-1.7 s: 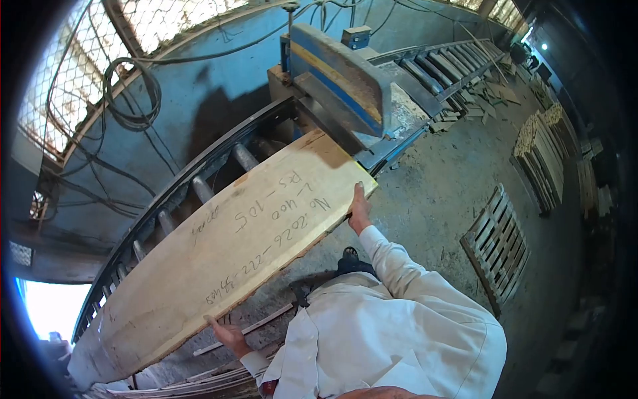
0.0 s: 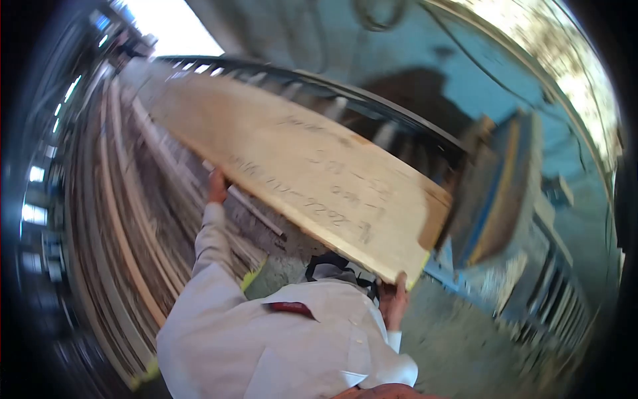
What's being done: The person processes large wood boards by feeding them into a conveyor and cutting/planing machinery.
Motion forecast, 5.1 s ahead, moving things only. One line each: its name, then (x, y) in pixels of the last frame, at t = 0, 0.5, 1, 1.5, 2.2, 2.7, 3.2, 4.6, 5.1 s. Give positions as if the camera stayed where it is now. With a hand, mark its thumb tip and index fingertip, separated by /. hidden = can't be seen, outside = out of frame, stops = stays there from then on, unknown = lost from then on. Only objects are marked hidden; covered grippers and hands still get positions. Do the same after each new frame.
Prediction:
long pale wooden board with handwriting: (289, 160) (254, 143) (251, 141) (266, 159) (347, 214) (401, 237) (470, 270) (520, 267) (522, 264)
left hand: (221, 165)/(227, 165) (221, 166)/(229, 167) (217, 158)/(223, 165) (236, 178)/(244, 187) (328, 246)/(329, 247) (341, 253)/(343, 247) (359, 260)/(357, 252) (497, 295)/(489, 295) (501, 288)/(496, 285)
right hand: (406, 276)/(397, 270) (407, 272)/(393, 264) (406, 270)/(384, 268) (437, 296)/(419, 289) (497, 340)/(490, 329) (497, 334)/(487, 328) (503, 333)/(497, 328) (548, 308)/(546, 306) (550, 304)/(547, 302)

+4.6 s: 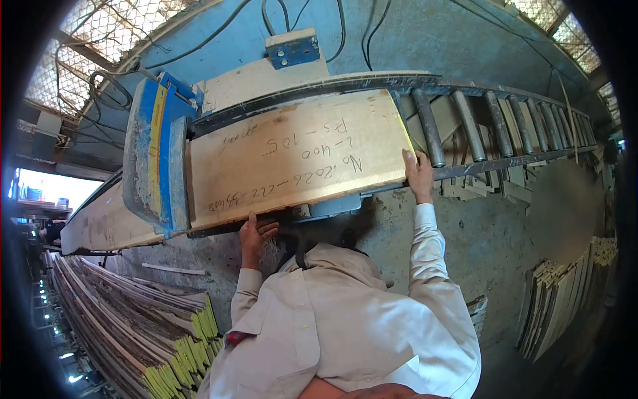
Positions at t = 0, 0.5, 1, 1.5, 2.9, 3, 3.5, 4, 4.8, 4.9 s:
long pale wooden board with handwriting: (244, 170) (248, 164) (249, 163) (242, 162) (209, 181) (219, 171) (226, 173) (224, 174) (221, 166) (219, 169)
left hand: (253, 212)/(264, 215) (252, 203)/(260, 201) (257, 201)/(266, 196) (260, 200)/(271, 195) (265, 213)/(274, 211) (276, 232)/(285, 231) (300, 310)/(299, 313) (299, 307)/(299, 309) (300, 313)/(300, 314) (300, 312)/(300, 314)
right hand: (410, 153)/(415, 151) (410, 145)/(411, 146) (416, 147)/(414, 150) (418, 145)/(416, 148) (390, 136)/(407, 144) (390, 136)/(406, 144) (391, 134)/(411, 141) stops

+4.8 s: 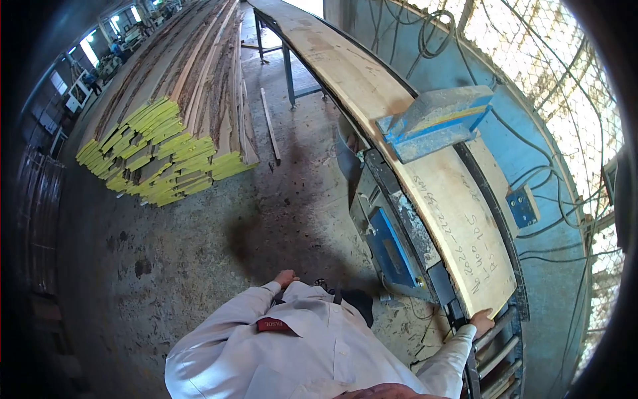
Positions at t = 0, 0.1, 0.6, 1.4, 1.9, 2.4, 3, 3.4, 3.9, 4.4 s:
long pale wooden board with handwriting: (429, 175) (428, 174) (430, 172) (432, 178) (434, 182) (429, 175) (378, 101) (378, 99) (377, 100) (432, 175)
left hand: (300, 279)/(295, 279) (300, 279)/(295, 278) (303, 277)/(297, 277) (307, 278)/(299, 276) (314, 280)/(306, 277) (313, 279)/(306, 277) (310, 278)/(302, 276) stops
right hand: (492, 308)/(488, 321) (491, 308)/(488, 321) (491, 302)/(489, 318) (491, 311)/(489, 320) (493, 315)/(491, 320) (480, 316)/(480, 317) (489, 314)/(486, 320) stops

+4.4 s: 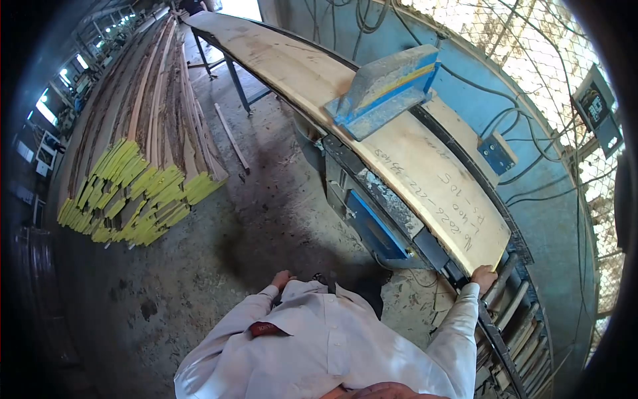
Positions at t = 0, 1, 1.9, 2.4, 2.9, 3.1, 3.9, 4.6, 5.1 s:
long pale wooden board with handwriting: (394, 145) (391, 145) (387, 145) (397, 146) (387, 144) (389, 147) (329, 92) (381, 156) (389, 154)
left hand: (297, 277)/(291, 278) (298, 275)/(291, 275) (300, 276)/(293, 276) (299, 278)/(293, 277) (298, 276)/(292, 277) (296, 274)/(289, 275) (279, 266)/(275, 269) (295, 195)/(291, 200) (292, 190)/(285, 191)

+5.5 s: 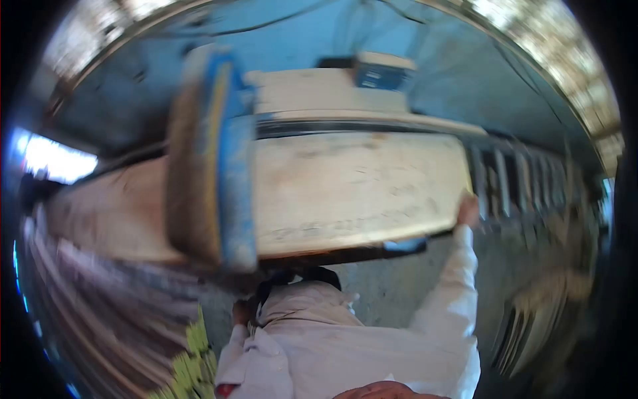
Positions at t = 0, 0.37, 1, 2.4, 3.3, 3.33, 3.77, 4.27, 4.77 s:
long pale wooden board with handwriting: (274, 195) (183, 200) (177, 200) (185, 192) (180, 198) (179, 198) (272, 190) (280, 188) (272, 185)

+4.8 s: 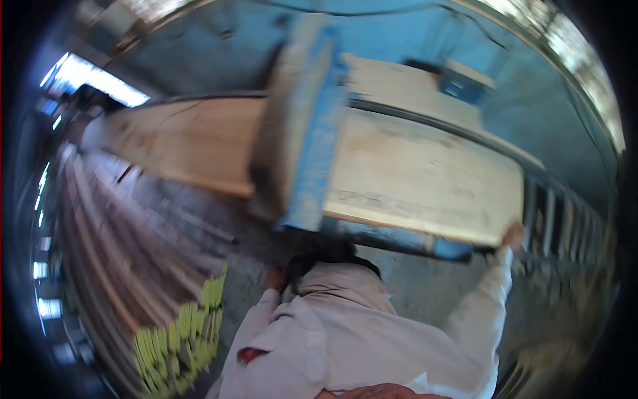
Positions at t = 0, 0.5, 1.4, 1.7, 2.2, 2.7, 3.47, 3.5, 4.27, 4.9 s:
long pale wooden board with handwriting: (339, 165) (254, 146) (248, 146) (344, 167) (352, 170) (350, 167) (344, 161) (342, 159) (350, 163) (360, 166)
left hand: (287, 266)/(283, 268) (285, 268)/(281, 268) (286, 265)/(281, 266) (287, 265)/(281, 265) (287, 266)/(281, 266) (293, 269)/(287, 270) (328, 310)/(321, 311) (332, 313)/(325, 315) (348, 327)/(346, 329) (358, 317)/(352, 316)
right hand: (511, 226)/(515, 221) (517, 218)/(521, 224) (517, 219)/(519, 226) (516, 225)/(518, 225) (519, 220)/(522, 227) (520, 221)/(522, 228) (517, 220)/(514, 229) (517, 220)/(514, 229) (517, 222)/(514, 232) (520, 228)/(519, 234)

